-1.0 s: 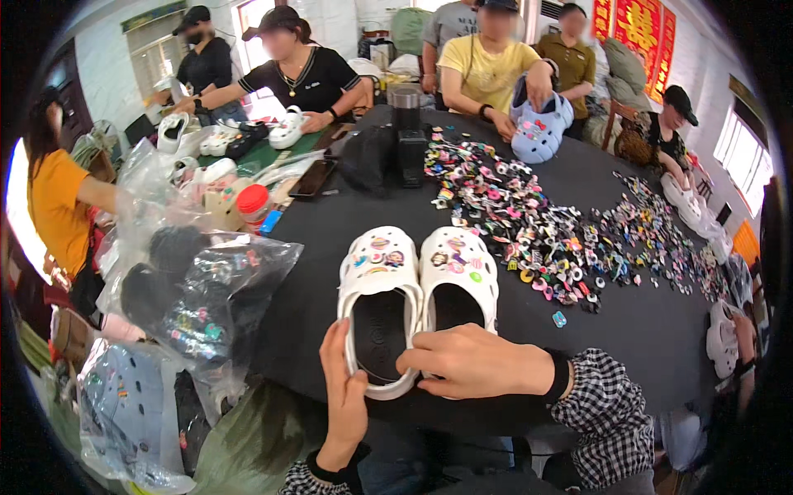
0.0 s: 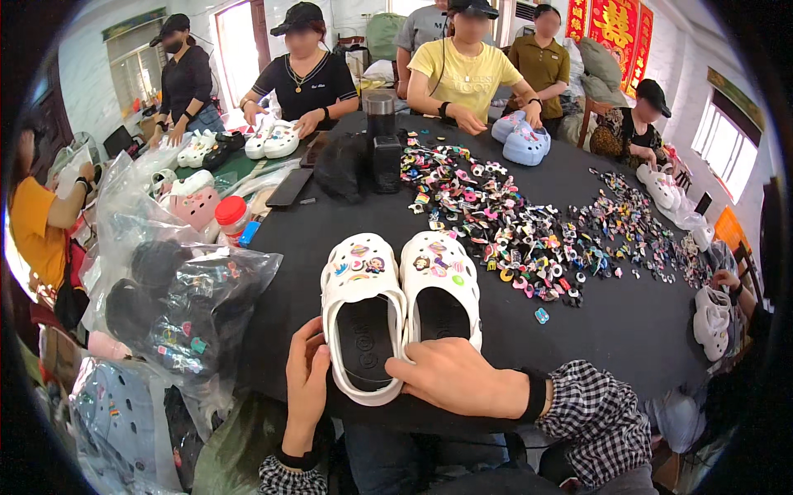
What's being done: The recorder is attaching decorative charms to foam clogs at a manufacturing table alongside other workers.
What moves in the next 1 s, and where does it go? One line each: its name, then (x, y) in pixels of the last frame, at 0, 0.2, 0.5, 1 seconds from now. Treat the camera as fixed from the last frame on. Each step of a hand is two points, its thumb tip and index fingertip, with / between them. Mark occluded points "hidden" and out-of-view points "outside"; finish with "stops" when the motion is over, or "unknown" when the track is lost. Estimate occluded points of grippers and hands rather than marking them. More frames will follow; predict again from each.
white clog with charms: (364, 317) (366, 317) (353, 323) (335, 329)
white clog with charms: (441, 307) (442, 306) (428, 296) (405, 296)
left hand: (325, 347)/(320, 320) (327, 350)/(323, 320) (315, 354)/(309, 323) (151, 346)/(127, 322)

